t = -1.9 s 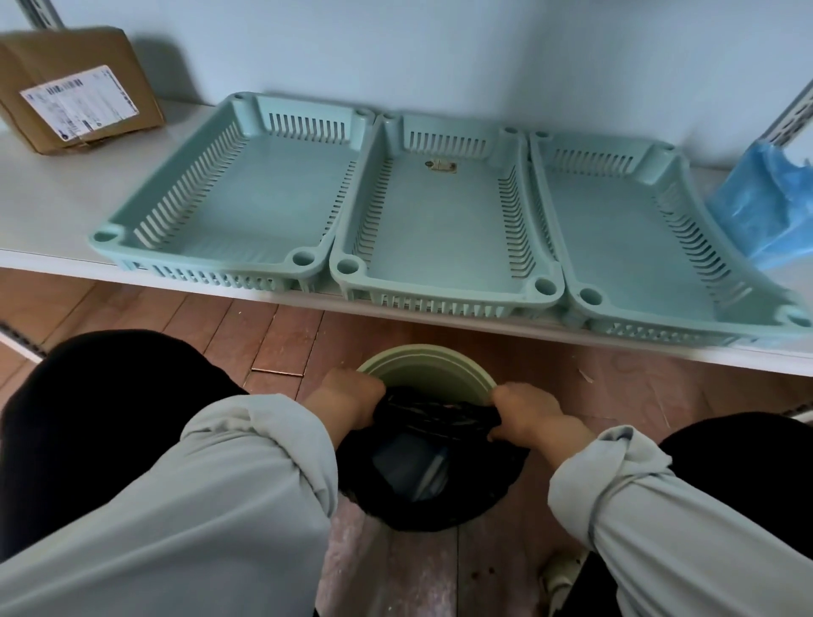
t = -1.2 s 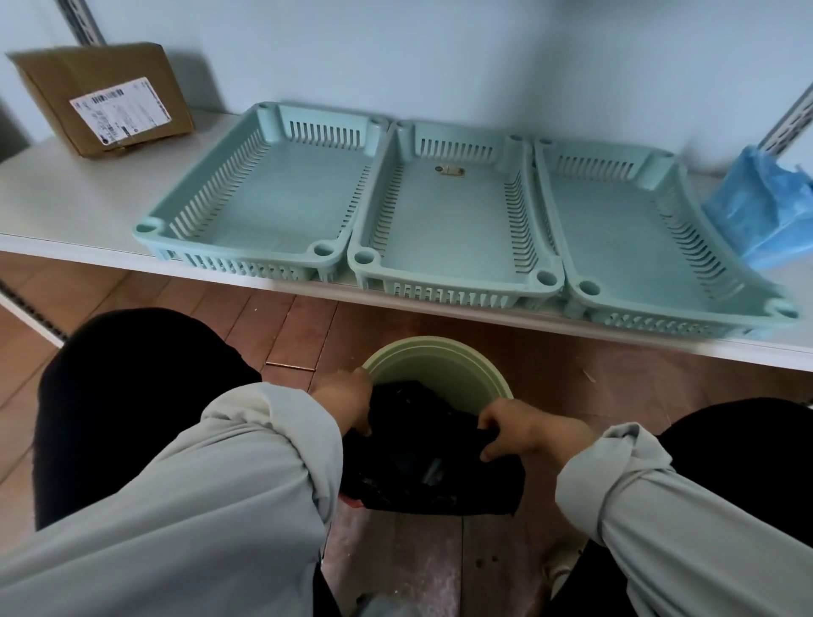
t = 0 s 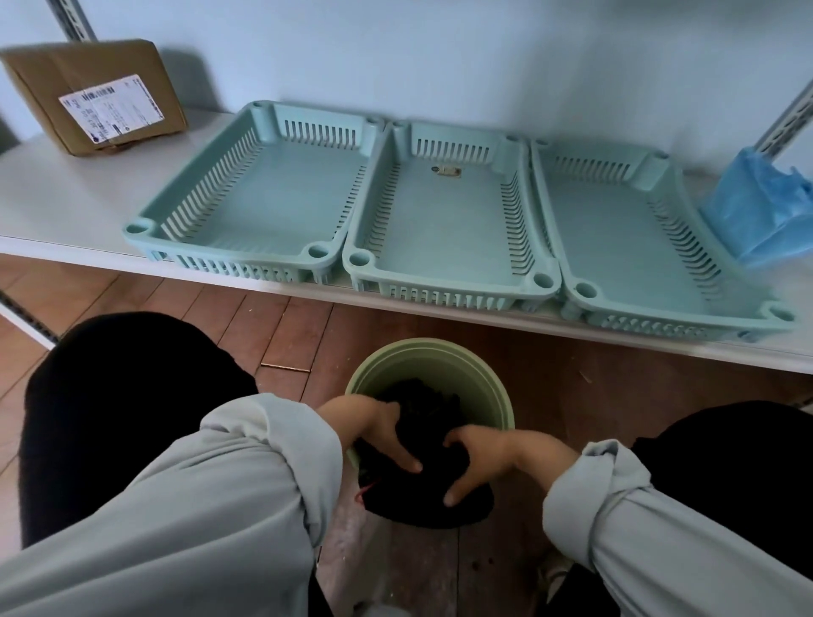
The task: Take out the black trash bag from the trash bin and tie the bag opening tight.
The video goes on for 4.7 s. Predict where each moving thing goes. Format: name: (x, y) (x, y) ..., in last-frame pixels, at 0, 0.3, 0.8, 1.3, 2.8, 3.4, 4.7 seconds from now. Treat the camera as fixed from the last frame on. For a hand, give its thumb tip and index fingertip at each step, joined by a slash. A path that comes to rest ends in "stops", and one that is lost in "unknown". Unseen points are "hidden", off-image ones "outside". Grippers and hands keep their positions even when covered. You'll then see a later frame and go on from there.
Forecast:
black trash bag with red drawstring: (424, 455) (424, 450) (426, 436) (426, 426) (430, 419) (431, 425) (427, 429)
left hand: (419, 463)/(400, 418) (405, 405)/(408, 394) (435, 427)/(438, 385) (406, 385)/(421, 374) (445, 293)/(455, 295) (458, 269)/(474, 268) (455, 325)/(418, 261)
right hand: (446, 496)/(440, 440) (439, 445)/(433, 432) (431, 385)/(428, 380) (450, 369)/(458, 390) (461, 318)/(453, 314) (472, 219)/(470, 198) (462, 327)/(443, 340)

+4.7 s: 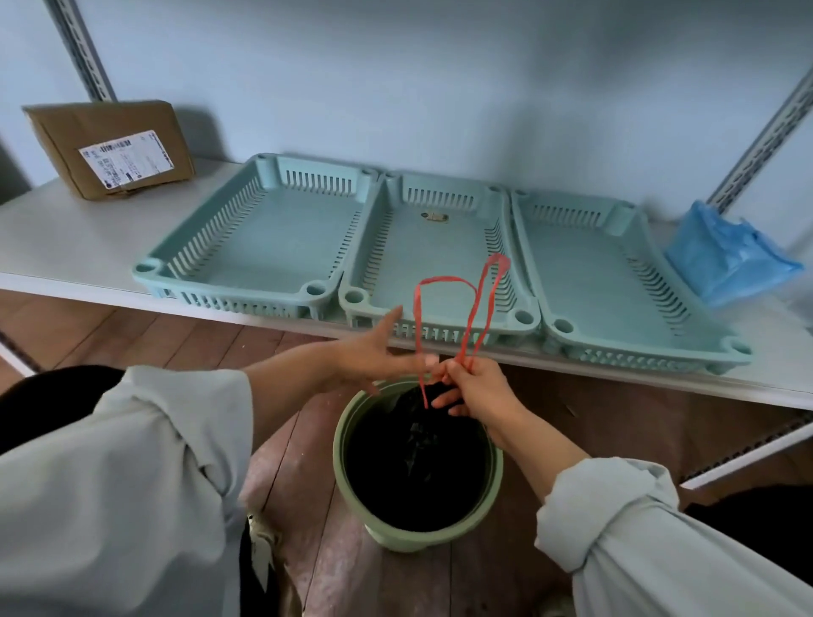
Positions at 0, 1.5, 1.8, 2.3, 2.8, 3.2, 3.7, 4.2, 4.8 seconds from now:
left hand: (442, 359)/(408, 300) (429, 391)/(435, 388) (419, 386)/(425, 395) (432, 402)/(451, 392) (433, 390)/(447, 397) (424, 382)/(438, 390) (415, 375)/(424, 391) (446, 368)/(431, 389) (473, 337)/(477, 337)
right hand: (450, 362)/(432, 373) (439, 399)/(433, 396) (431, 413)/(422, 392) (431, 379)/(426, 375) (443, 381)/(441, 368) (422, 391)/(422, 376) (422, 382)/(411, 388) (431, 395)/(430, 416) (401, 391)/(388, 430)

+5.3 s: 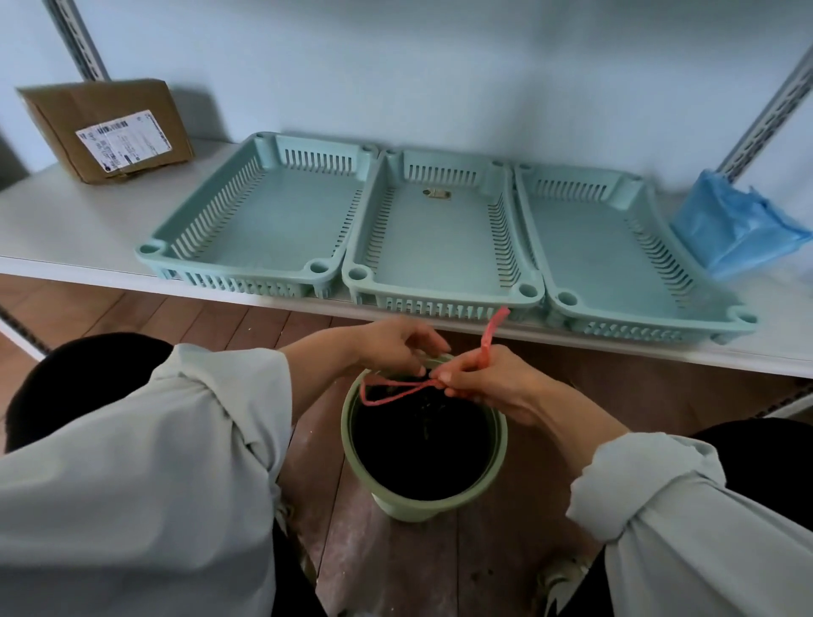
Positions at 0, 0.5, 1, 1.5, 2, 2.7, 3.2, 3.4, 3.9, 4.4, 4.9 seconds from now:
left hand: (416, 374)/(443, 356) (445, 392)/(461, 374) (442, 342)/(442, 349) (433, 305)/(432, 322) (372, 365)/(365, 373) (410, 365)/(429, 352) (420, 384)/(421, 375) (428, 392)/(411, 389) (453, 349)/(429, 363) (450, 357)/(465, 320) (433, 361)/(418, 362)
right hand: (440, 381)/(432, 380) (452, 391)/(453, 374) (446, 360)/(451, 357) (452, 356)/(452, 356) (491, 406)/(501, 404) (443, 360)/(437, 348) (445, 361)/(434, 360) (437, 356)/(432, 364) (411, 379)/(404, 387) (434, 351)/(423, 379) (439, 367)/(432, 384)

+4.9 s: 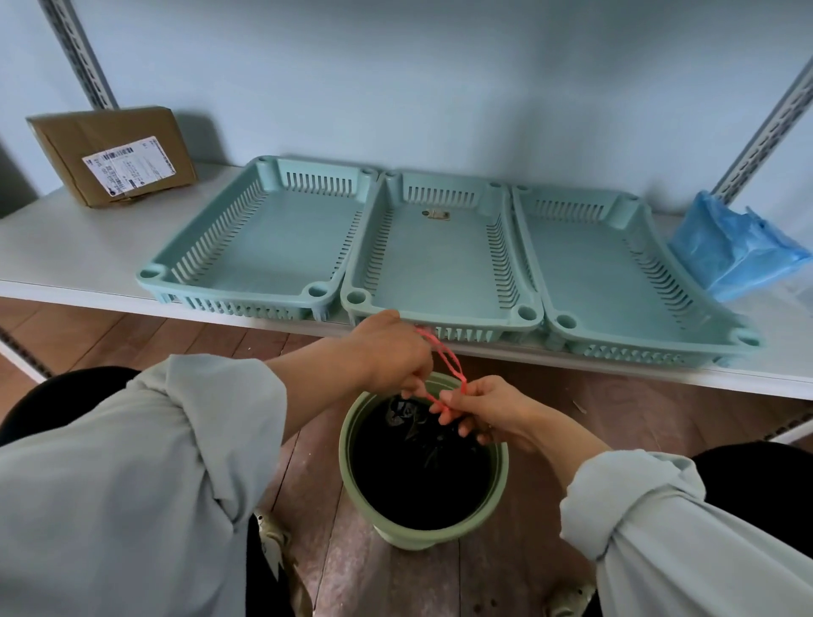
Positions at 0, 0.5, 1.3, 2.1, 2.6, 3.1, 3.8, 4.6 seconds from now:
black trash bag with red drawstring: (422, 463) (421, 468) (421, 467) (420, 461) (419, 471) (418, 471) (448, 383) (448, 383)
light green trash bin: (423, 462) (423, 462) (423, 462) (423, 462) (423, 462) (423, 462) (421, 457) (447, 388)
left hand: (430, 387)/(415, 387) (426, 418)/(449, 405) (447, 400)/(452, 396) (406, 398)/(409, 399) (430, 413)/(424, 406) (410, 485)/(401, 490) (343, 443)/(338, 445) (390, 370)/(393, 356)
right hand: (437, 392)/(430, 409) (440, 418)/(434, 414) (444, 390)/(449, 390) (461, 418)/(465, 420) (433, 383)/(434, 384) (429, 463)/(449, 477) (494, 465)/(499, 463) (490, 381)/(493, 379)

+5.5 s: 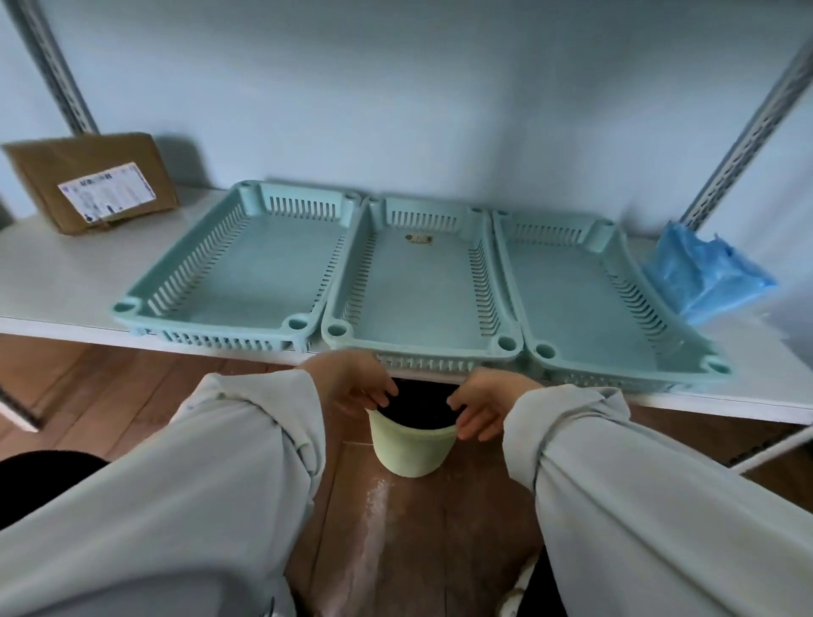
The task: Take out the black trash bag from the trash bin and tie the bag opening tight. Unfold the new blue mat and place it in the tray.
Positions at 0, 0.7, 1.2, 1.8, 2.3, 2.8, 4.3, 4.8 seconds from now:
blue and white mat: (699, 274) (699, 274) (695, 268) (691, 263) (637, 203) (554, 222) (483, 246) (480, 248)
left hand: (385, 393)/(395, 394) (526, 272)/(536, 270) (627, 263)/(635, 262) (613, 259)/(620, 255) (577, 241)/(575, 235) (546, 272)/(514, 233) (493, 250)/(500, 240) (488, 242)/(491, 230)
right hand: (451, 403)/(453, 408) (597, 294)/(588, 302) (717, 281)/(751, 265) (715, 275)/(705, 281) (688, 216)/(669, 214) (583, 233)/(572, 240) (513, 258)/(507, 232) (512, 265)/(508, 241)

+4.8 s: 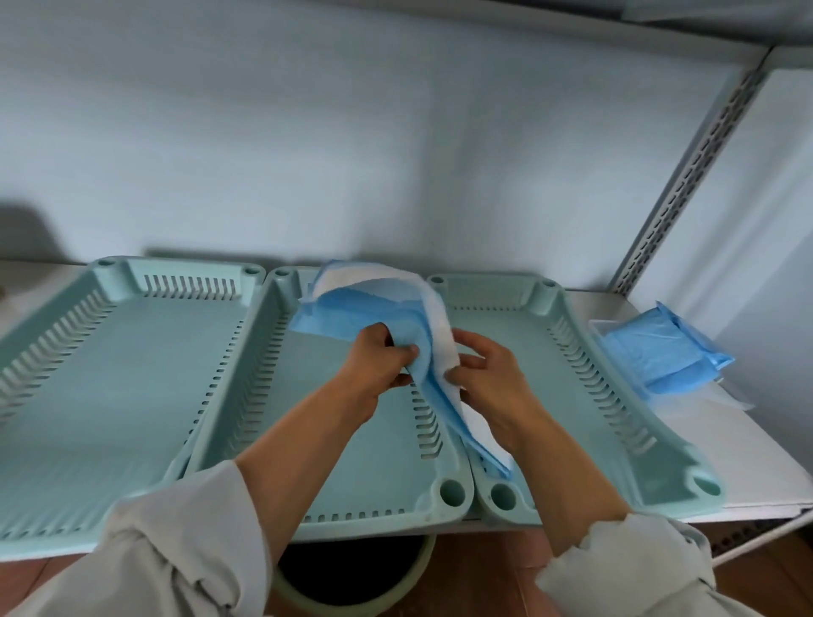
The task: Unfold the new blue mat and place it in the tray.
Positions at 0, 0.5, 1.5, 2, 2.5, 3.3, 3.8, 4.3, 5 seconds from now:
blue and white mat: (409, 337) (411, 392) (440, 378) (433, 402) (417, 399) (400, 396) (376, 362) (376, 385) (361, 380)
left hand: (414, 348)/(416, 330) (346, 365)/(345, 342) (388, 333)/(398, 312) (396, 346)/(396, 330) (405, 331)/(378, 327) (327, 353)/(384, 316) (272, 341)/(290, 303) (280, 380)/(281, 321) (420, 395)/(424, 385)
right hand: (447, 376)/(440, 342) (514, 377)/(489, 364) (497, 340)/(531, 326) (464, 395)/(497, 353) (427, 371)/(418, 350) (434, 369)/(435, 353) (367, 360)/(382, 315) (388, 497)/(382, 451) (467, 386)/(474, 401)

